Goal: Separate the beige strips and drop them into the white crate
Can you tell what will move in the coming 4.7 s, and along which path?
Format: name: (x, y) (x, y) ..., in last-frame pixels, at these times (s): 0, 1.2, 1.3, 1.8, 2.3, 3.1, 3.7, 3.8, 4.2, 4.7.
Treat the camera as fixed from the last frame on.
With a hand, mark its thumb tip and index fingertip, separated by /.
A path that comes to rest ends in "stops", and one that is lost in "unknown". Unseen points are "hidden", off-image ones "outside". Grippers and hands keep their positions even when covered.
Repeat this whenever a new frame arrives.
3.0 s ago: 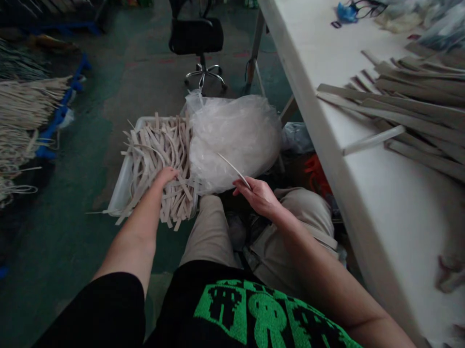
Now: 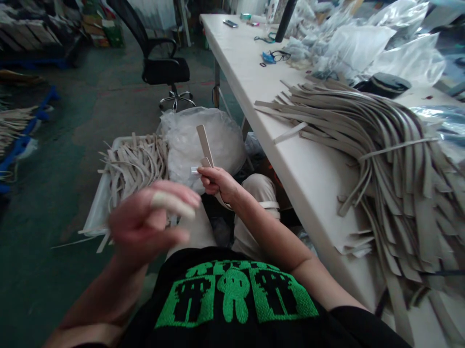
long beige strip: (206, 150) (198, 190) (201, 184) (200, 185) (211, 195) (214, 204) (214, 204) (215, 206) (221, 207) (208, 202)
small clear plastic sleeve: (195, 172) (203, 208) (204, 207) (201, 206) (191, 199) (187, 195) (197, 197) (196, 199) (183, 189) (193, 193)
small metal thread snips: hidden hidden hidden hidden hidden hidden hidden hidden (246, 178) (218, 204)
left hand: (184, 237)/(184, 212) (204, 201)/(198, 213) (203, 201)/(198, 212) (216, 211)/(210, 217) (195, 194)/(187, 202) (198, 191)/(192, 198) (212, 200)/(205, 208) (212, 201)/(204, 209) (200, 191)/(190, 200) (210, 206)/(204, 207)
right hand: (196, 169)/(205, 177) (207, 200)/(207, 206) (205, 195)/(208, 205) (203, 199)/(206, 202) (220, 199)/(222, 208) (223, 213)/(228, 217) (215, 209)/(222, 214) (214, 205)/(220, 211) (230, 185)/(234, 188) (215, 211)/(223, 218)

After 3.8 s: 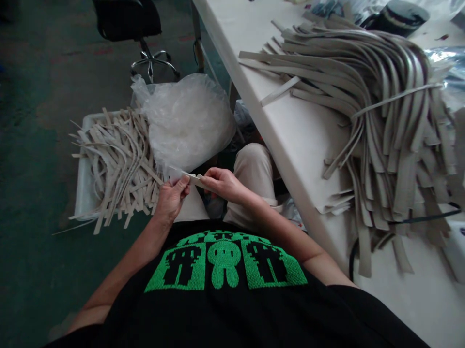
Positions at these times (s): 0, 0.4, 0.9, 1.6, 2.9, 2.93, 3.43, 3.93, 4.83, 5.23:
long beige strip: (196, 180) (202, 180) (188, 176) (186, 180) (188, 183) (188, 182) (190, 185) (205, 192) (189, 167) (157, 172)
small clear plastic sleeve: (174, 174) (155, 164) (170, 168) (162, 175) (167, 174) (168, 175) (171, 172) (186, 180) (161, 198) (140, 172)
small metal thread snips: hidden (225, 146) (199, 177) (202, 180) (199, 180) (198, 178) (200, 183) (222, 195) hidden hidden
left hand: (192, 175)/(185, 183) (176, 166)/(166, 175) (189, 179)/(185, 182) (182, 183)/(185, 184) (186, 182)/(187, 180) (186, 182)/(186, 181) (183, 179)/(183, 177) (204, 190)/(206, 178) (174, 204)/(176, 198) unknown
right hand: (194, 179)/(203, 185) (207, 156)/(214, 159) (196, 185)/(205, 191) (196, 187)/(209, 192) (187, 184)/(197, 193) (186, 182)/(196, 192) (196, 189)/(202, 198) (209, 198)/(222, 210) (215, 121)/(210, 122) (200, 134)/(197, 133)

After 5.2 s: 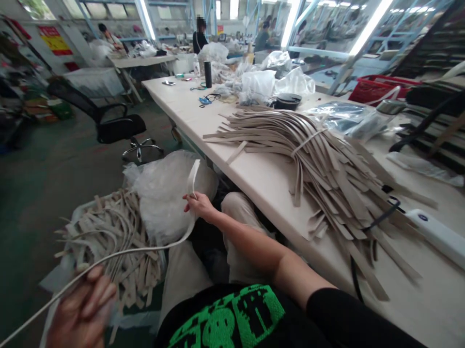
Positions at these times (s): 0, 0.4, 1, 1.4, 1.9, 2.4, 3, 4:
long beige strip: (149, 248) (171, 278) (166, 283) (169, 280) (166, 252) (169, 237) (166, 250) (92, 225)
small clear plastic sleeve: (132, 255) (109, 231) (102, 238) (110, 235) (142, 234) (140, 237) (138, 241) (48, 250)
small metal thread snips: hidden (178, 246) (177, 250) (177, 256) (168, 219) (172, 210) (165, 233) (177, 225)
right hand: (185, 199)/(182, 199) (171, 251)/(171, 256) (170, 258)/(172, 264) (175, 265)/(178, 272) (154, 229)/(163, 230) (161, 213)/(174, 217) (157, 238)/(164, 242) (174, 227)/(181, 233)

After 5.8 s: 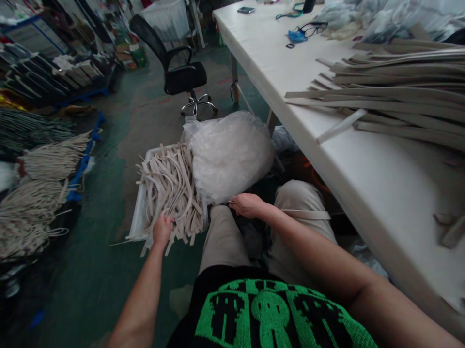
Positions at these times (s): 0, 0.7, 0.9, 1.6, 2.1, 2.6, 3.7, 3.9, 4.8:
long beige strip: (305, 215) (305, 215) (305, 215) (305, 215) (305, 215) (305, 215) (219, 214) (213, 210) (230, 206)
small clear plastic sleeve: hidden hidden hidden (235, 200) (238, 220) (222, 214) (199, 216) (187, 214) (185, 218)
small metal thread snips: (232, 202) hidden hidden (243, 189) (242, 193) (240, 220) hidden hidden hidden
left hand: (170, 216)/(172, 219) (238, 227)/(243, 208) (244, 232)/(249, 216) (244, 251)/(234, 245) (235, 216)/(229, 220) (221, 206)/(223, 211) (208, 211)/(209, 216) (204, 215)/(205, 220) (203, 219)/(203, 223)
right hand: (230, 205)/(234, 211) (220, 205)/(221, 227) unknown

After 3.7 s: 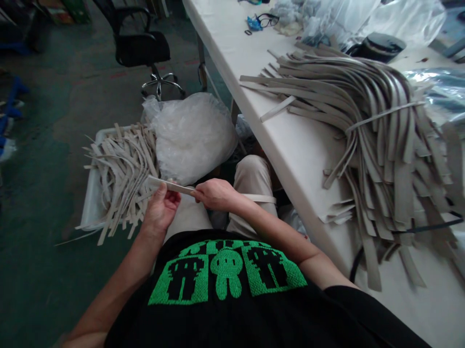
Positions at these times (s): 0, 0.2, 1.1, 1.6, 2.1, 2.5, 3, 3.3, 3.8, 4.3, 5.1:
long beige strip: (183, 189) (176, 186) (195, 183) (199, 197) (201, 196) (196, 193) (189, 196) (193, 195) (198, 207) (202, 218) (194, 205)
small clear plastic sleeve: (157, 184) (142, 180) (141, 184) (159, 203) (161, 203) (146, 201) (152, 202) (160, 195) (181, 196) (198, 176) (186, 163)
left hand: (166, 178)/(167, 184) (161, 180)/(163, 186) (160, 184)/(161, 189) (182, 202)/(181, 205) (170, 201)/(172, 204) (161, 200)/(164, 202) (169, 197)/(170, 200) (174, 193)/(173, 197) (187, 200)/(189, 202) (151, 201)/(162, 194) (189, 182)/(190, 184)
right hand: (188, 194)/(198, 203) (185, 195)/(192, 199) (190, 197)/(193, 200) (190, 205)/(203, 213) (188, 206)/(199, 211) (185, 204)/(195, 208) (194, 199)/(199, 205) (198, 198)/(203, 203) (195, 193)/(184, 191) (213, 209)/(210, 215) (185, 192)/(195, 197)

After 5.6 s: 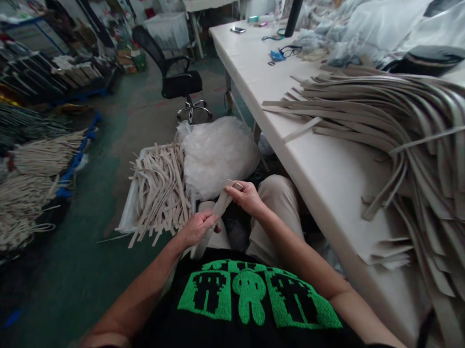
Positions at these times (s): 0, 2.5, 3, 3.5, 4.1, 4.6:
small clear plastic sleeve: hidden hidden hidden hidden (185, 207) (175, 210)
left hand: (220, 217)/(219, 227) (210, 193)/(209, 194) (188, 198)/(187, 201) unknown
right hand: (222, 188)/(231, 198) (225, 205)/(221, 208) (222, 206)/(220, 209) (219, 207)/(217, 209) (219, 207)/(217, 209) (212, 209)/(209, 208)

